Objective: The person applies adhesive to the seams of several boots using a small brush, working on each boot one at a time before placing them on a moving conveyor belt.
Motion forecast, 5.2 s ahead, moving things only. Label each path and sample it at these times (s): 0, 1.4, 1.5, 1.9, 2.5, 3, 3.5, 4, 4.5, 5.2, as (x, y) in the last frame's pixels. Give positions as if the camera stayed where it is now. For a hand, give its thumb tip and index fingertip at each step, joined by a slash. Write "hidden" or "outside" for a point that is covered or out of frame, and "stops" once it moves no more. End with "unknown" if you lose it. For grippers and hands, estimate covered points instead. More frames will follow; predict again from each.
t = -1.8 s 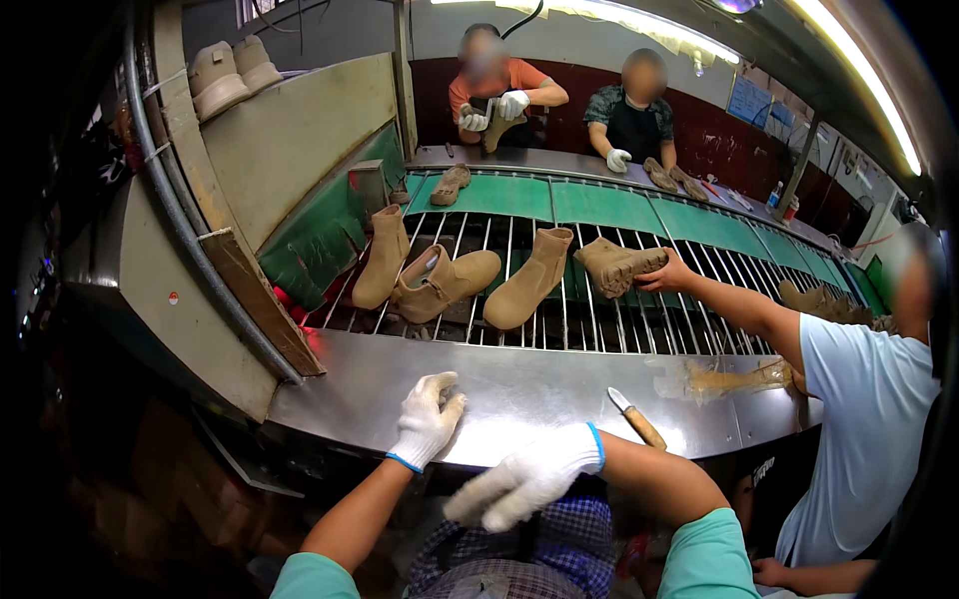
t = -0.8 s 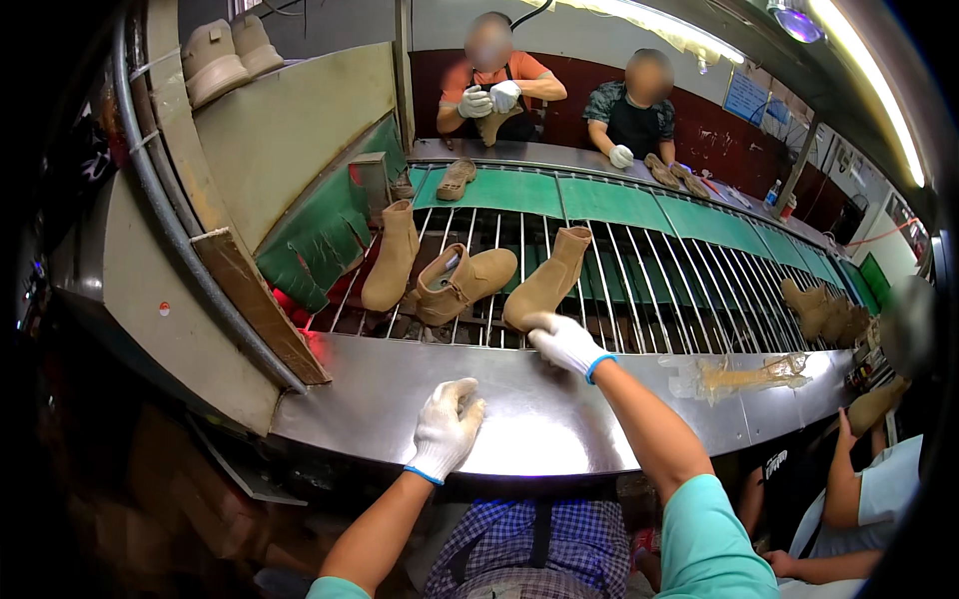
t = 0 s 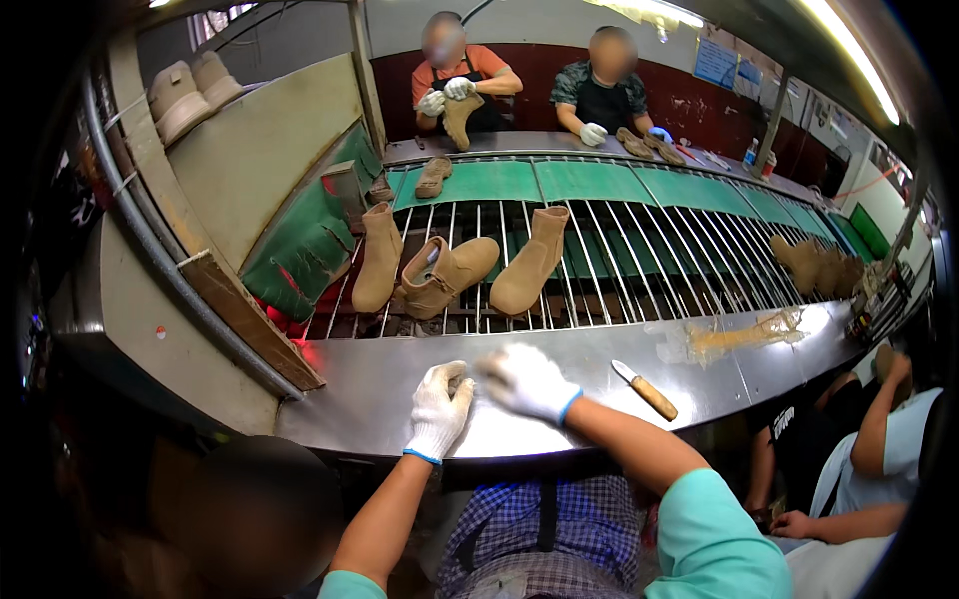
left hand: (469, 382)/(460, 367) (468, 385)/(461, 368) (467, 384)/(460, 368) (518, 353)/(511, 339) (539, 329)/(539, 316) (541, 345)/(542, 336) (528, 329)/(528, 318) (516, 331)/(518, 320) (508, 324)/(512, 316) (499, 327)/(504, 318)
right hand: (493, 384)/(486, 361) (520, 312)/(541, 282) (516, 325)/(521, 304) (707, 394)/(671, 394) (733, 483)/(667, 491) (562, 415)/(561, 391) (567, 288)/(576, 266) (527, 440)/(504, 446) (500, 466)/(483, 443) (558, 396)/(565, 400)

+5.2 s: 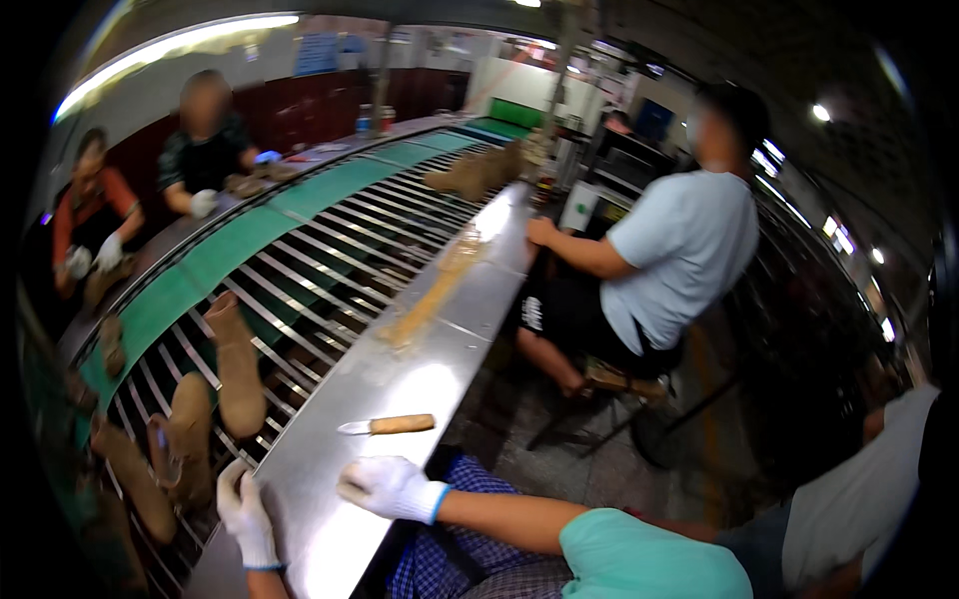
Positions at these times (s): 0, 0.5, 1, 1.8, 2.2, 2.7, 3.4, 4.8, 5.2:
tan ankle boot with sole: (105, 280) (105, 280) (105, 280) (105, 280) (105, 280) (105, 280) (199, 298) (536, 267) (536, 267)
left hand: (246, 476)/(242, 463) (246, 474)/(236, 459) (270, 467)/(260, 455) (271, 472)/(261, 459) (274, 473)/(265, 462) (269, 474)/(259, 460) (278, 486)/(271, 474) (268, 496)/(259, 485) (266, 585)/(253, 574)
right hand: (344, 489)/(352, 482) (338, 489)/(347, 484) (364, 481)/(374, 481) (365, 483)/(374, 482) (371, 488)/(374, 476) (293, 429)/(281, 394) (207, 303)/(207, 290) (332, 541)/(321, 532) (310, 531)/(299, 520)

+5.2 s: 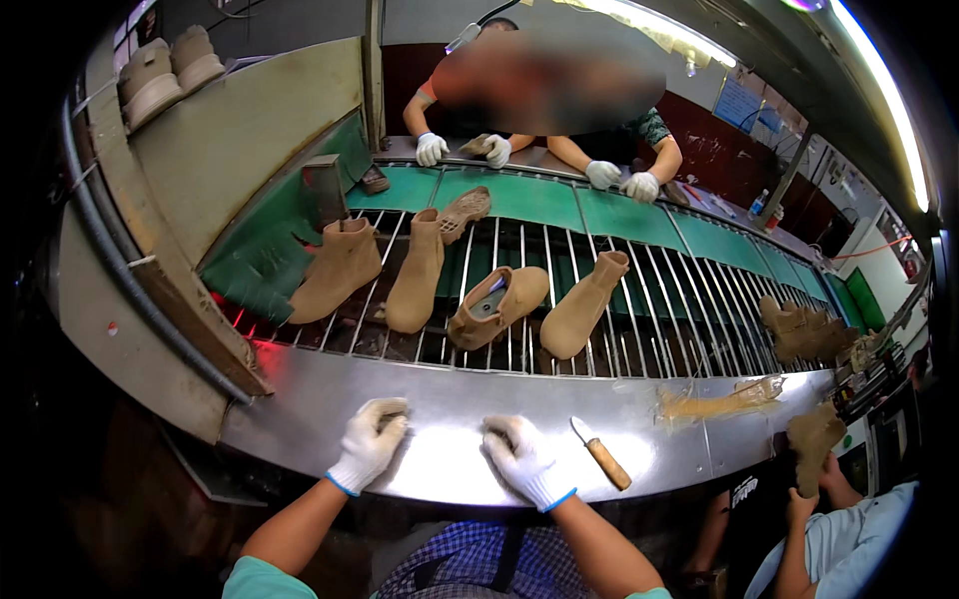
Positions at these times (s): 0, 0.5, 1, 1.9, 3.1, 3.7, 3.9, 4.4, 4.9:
brown rubber sole: (465, 211) (465, 211) (465, 211) (461, 214) (403, 388) (383, 362) (386, 348) (378, 353) (381, 375)
brown rubber sole: (373, 181) (373, 181) (373, 181) (373, 181) (373, 181) (373, 181) (378, 178) (382, 198) (319, 294)
left hand: (401, 421)/(403, 406) (374, 371)/(371, 359) (432, 342)/(427, 333) (456, 245)/(452, 241) (353, 303)/(342, 281) (379, 216)/(366, 194) (394, 209)/(380, 185) (391, 222)/(382, 214) (327, 377)/(313, 362)
right hand: (489, 437)/(491, 424) (455, 367)/(459, 358) (438, 369)/(437, 366) (410, 372)/(409, 363) (422, 370)/(422, 342) (402, 392)/(411, 355) (402, 395)/(412, 368) (396, 391)/(409, 359) (394, 361)/(406, 335)

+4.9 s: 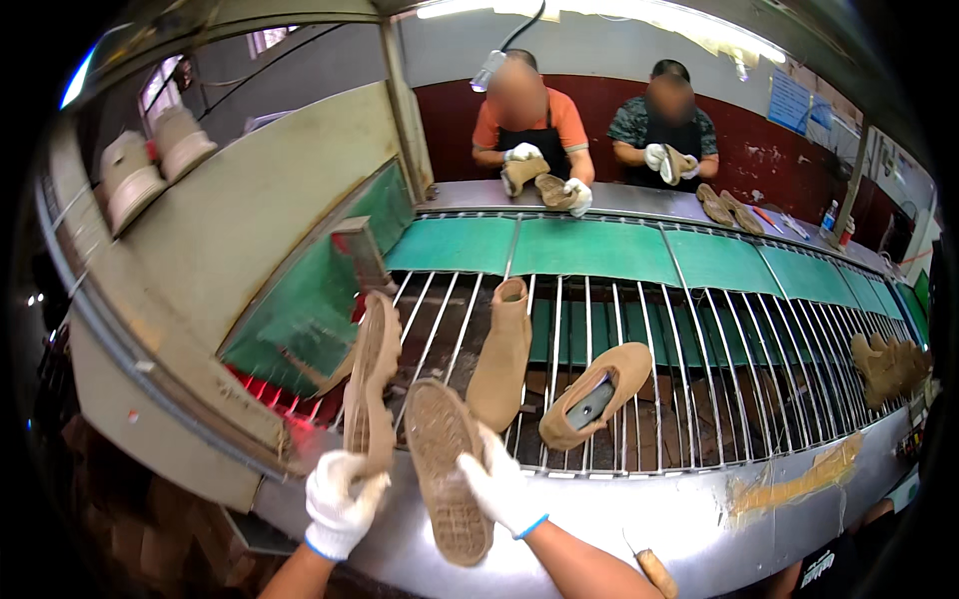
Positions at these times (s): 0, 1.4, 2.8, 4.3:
brown rubber sole: (448, 470) (470, 499) (497, 506) (441, 506)
brown rubber sole: (372, 383) (339, 480) stops
left hand: (384, 477)/(366, 462) (453, 484)/(442, 452) (479, 486)/(458, 452) (418, 492)/(403, 464)
right hand: (463, 457)/(479, 422) (520, 511)/(528, 489) (525, 539)/(538, 512) (693, 482)/(789, 424)

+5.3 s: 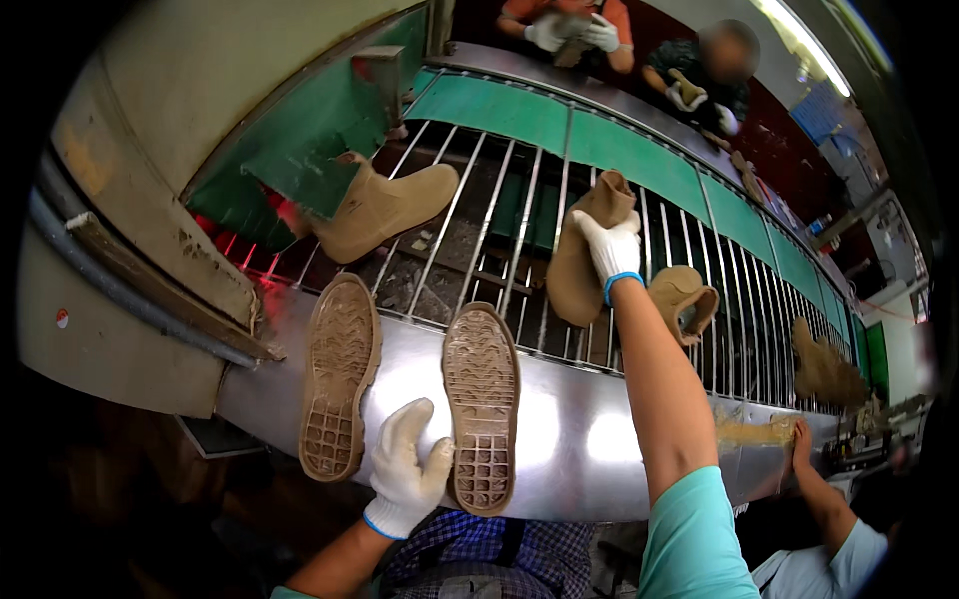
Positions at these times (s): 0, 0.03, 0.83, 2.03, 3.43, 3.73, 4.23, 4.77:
tan suede ankle boot upper: (584, 252) (592, 252) (590, 246) (600, 250) (566, 544) (536, 549) (595, 542) (576, 556)
left hand: (442, 444)/(427, 407) (444, 445)/(429, 409) (438, 438)/(421, 404) (452, 427)/(432, 398) (464, 486)/(510, 453) (504, 454)/(548, 464) (653, 523)/(667, 456) (605, 467)/(609, 437)
right hand: (581, 214)/(629, 214) (582, 213)/(626, 217) (577, 244)/(611, 244) (592, 232)/(603, 226) (664, 572)/(642, 514) outside/(595, 545) (617, 578)/(571, 513) (598, 525)/(535, 522)

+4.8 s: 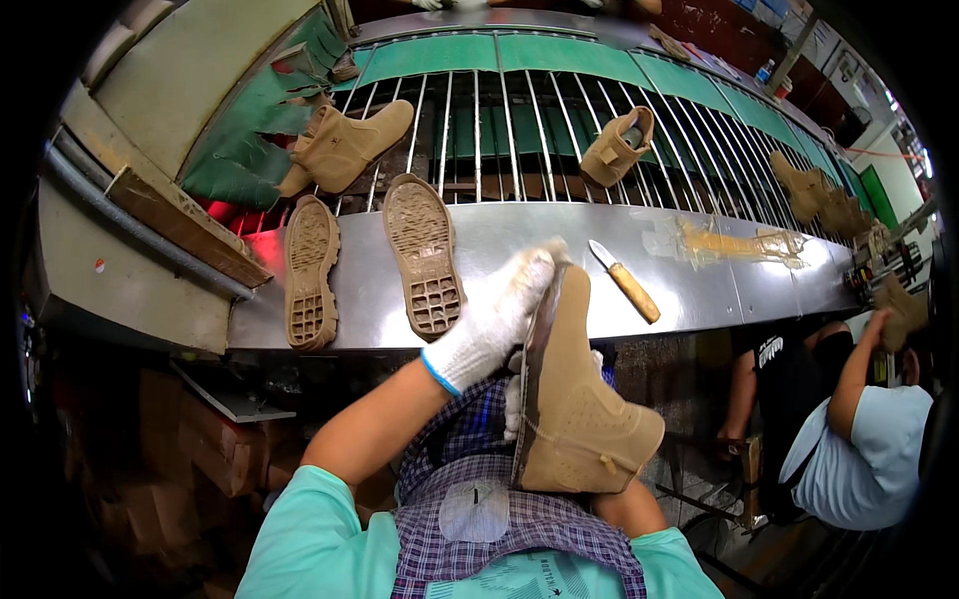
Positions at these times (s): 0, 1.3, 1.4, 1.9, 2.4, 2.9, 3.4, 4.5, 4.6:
tan suede ankle boot upper: (577, 397) (625, 396) (604, 430) (576, 449) (566, 447) (563, 448) (535, 434) (536, 459) (539, 455)
brown rubber sole: (423, 256) (550, 398) (553, 390) (544, 376) (533, 378) (533, 378) (551, 323) (517, 403) (526, 395)
left hand: (538, 252)/(555, 245) (568, 327)/(578, 284) (561, 350)/(572, 303) (564, 443)/(576, 341) (551, 439)/(566, 345) (542, 447)/(566, 356) (558, 380)/(600, 303) (574, 342)/(581, 332) (539, 380)/(551, 325)
right hand: (589, 355)/(522, 365) (659, 366)/(608, 353) (637, 392)/(589, 381) (608, 429)/(576, 398) (597, 428)/(567, 405) (589, 438)/(564, 407) (568, 394)/(556, 362) (571, 409)/(584, 327) (578, 404)/(588, 319)

